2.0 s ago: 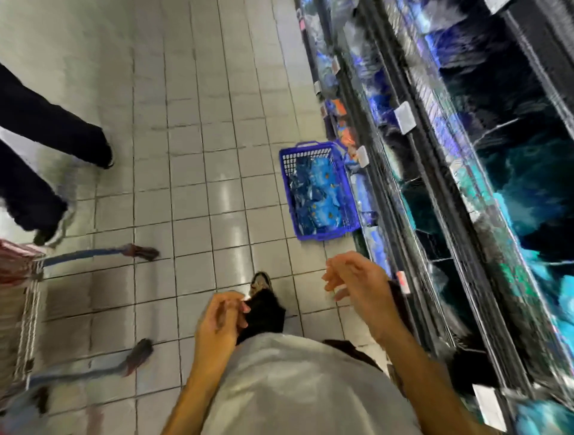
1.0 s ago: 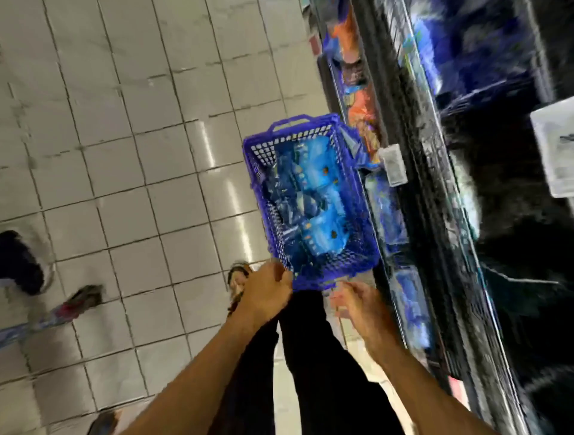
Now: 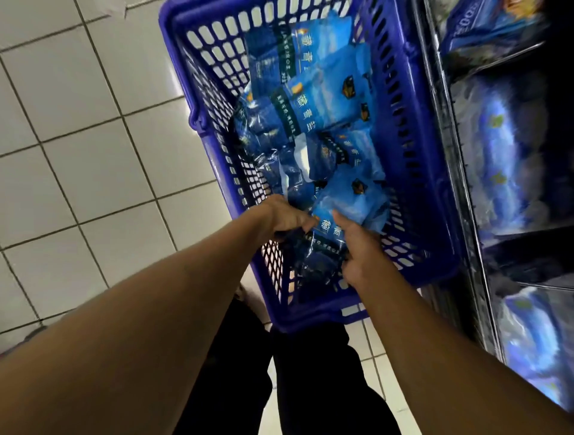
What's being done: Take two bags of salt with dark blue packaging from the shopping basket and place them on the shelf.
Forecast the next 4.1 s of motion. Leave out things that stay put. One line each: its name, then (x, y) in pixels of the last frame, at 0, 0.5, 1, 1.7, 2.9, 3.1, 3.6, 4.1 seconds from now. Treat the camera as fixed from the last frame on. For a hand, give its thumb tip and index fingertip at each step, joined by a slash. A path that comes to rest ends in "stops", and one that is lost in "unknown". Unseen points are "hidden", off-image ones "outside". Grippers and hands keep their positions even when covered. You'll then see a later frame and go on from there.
dark blue salt bag: (303, 224) (341, 192) (338, 195) hidden hidden hidden hidden hidden
dark blue salt bag: (339, 220) (343, 237) (365, 257) hidden hidden hidden hidden hidden
left hand: (311, 228)/(303, 220) (319, 220)/(318, 225) (330, 230)/(327, 220) unknown
right hand: (326, 212)/(334, 220) (348, 222)/(335, 220) (357, 244)/(342, 235) unknown

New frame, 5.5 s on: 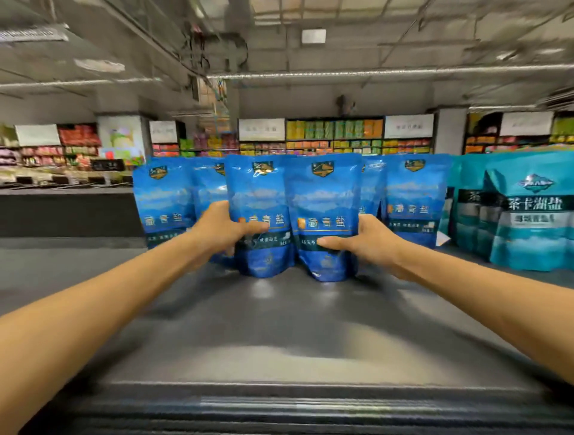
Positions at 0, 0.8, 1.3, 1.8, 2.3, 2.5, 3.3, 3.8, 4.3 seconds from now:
dark blue salt bag: (324, 215) (300, 211) (302, 212) (302, 212) hidden hidden hidden hidden hidden
left hand: (268, 226)/(260, 218) (259, 237)/(231, 232) (257, 236)/(233, 252) outside outside outside unknown
right hand: (317, 242)/(319, 232) (298, 233)/(329, 233) (306, 234)/(333, 253) outside outside outside unknown

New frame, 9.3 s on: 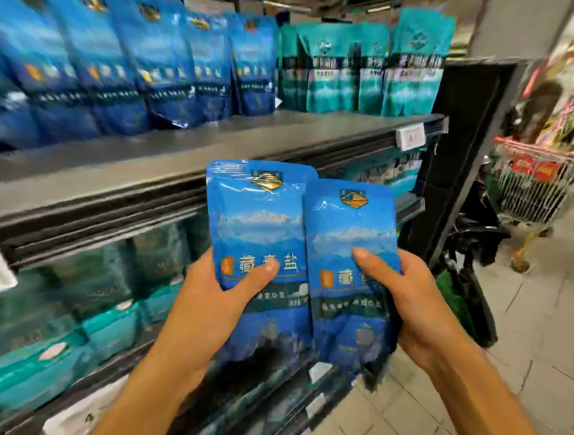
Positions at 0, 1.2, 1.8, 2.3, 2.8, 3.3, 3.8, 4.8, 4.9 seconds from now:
dark blue salt bag: (260, 260) (221, 67) (217, 65) (218, 65) (223, 59) (223, 61) (223, 61) hidden hidden
dark blue salt bag: (352, 274) (269, 69) (258, 68) (260, 70) (261, 70) (260, 67) (260, 67) hidden hidden
left hand: (276, 266)/(272, 242) (231, 96)/(215, 102) (223, 95)/(200, 90) (221, 90)/(196, 88) (237, 80)/(214, 88) (218, 73)/(204, 96) (183, 138)/(176, 162) outside outside
right hand: (355, 253)/(341, 247) (269, 99)/(264, 88) (257, 96)/(267, 91) (257, 96)/(262, 95) (256, 97)/(261, 97) (262, 83)/(272, 90) (200, 166)/(212, 176) outside outside

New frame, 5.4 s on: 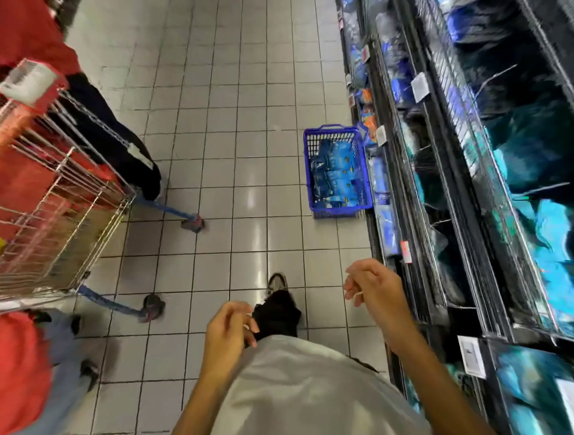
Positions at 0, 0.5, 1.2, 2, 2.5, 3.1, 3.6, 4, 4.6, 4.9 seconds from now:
dark blue salt bag: (334, 148) (334, 148) (334, 148) (336, 150) (336, 157) (318, 186) (312, 170) (268, 158) stops
dark blue salt bag: (334, 162) (334, 162) (334, 162) (335, 159) (329, 165) (338, 144) (353, 82) (352, 131) (323, 164) (314, 154)
left hand: (243, 310)/(253, 315) (294, 179)/(301, 188) (312, 124)/(317, 131) (329, 143)/(321, 147) (328, 154)/(325, 152) (319, 142)/(324, 138) (312, 99)/(321, 97) (304, 134)/(308, 141) (277, 170)/(279, 173) (272, 167)/(268, 175)
right hand: (350, 271)/(346, 274) (392, 228)/(388, 227) (354, 152)/(352, 150) (328, 157)/(331, 163) (327, 160)/(328, 165) (335, 138)/(330, 144) (346, 78)/(341, 82) (346, 122)/(342, 134) (318, 159)/(322, 160) (313, 145)/(314, 150)

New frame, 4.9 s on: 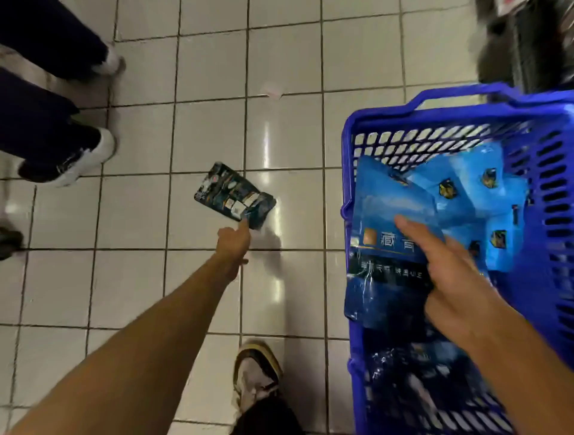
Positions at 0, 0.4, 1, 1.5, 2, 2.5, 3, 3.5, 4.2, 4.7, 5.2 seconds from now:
dark blue salt bag: (390, 244) (388, 232) hidden hidden hidden hidden hidden hidden hidden hidden hidden
left hand: (245, 219)/(240, 233) (258, 196)/(243, 206) unknown
right hand: (396, 220)/(387, 210) (392, 226)/(374, 214) unknown

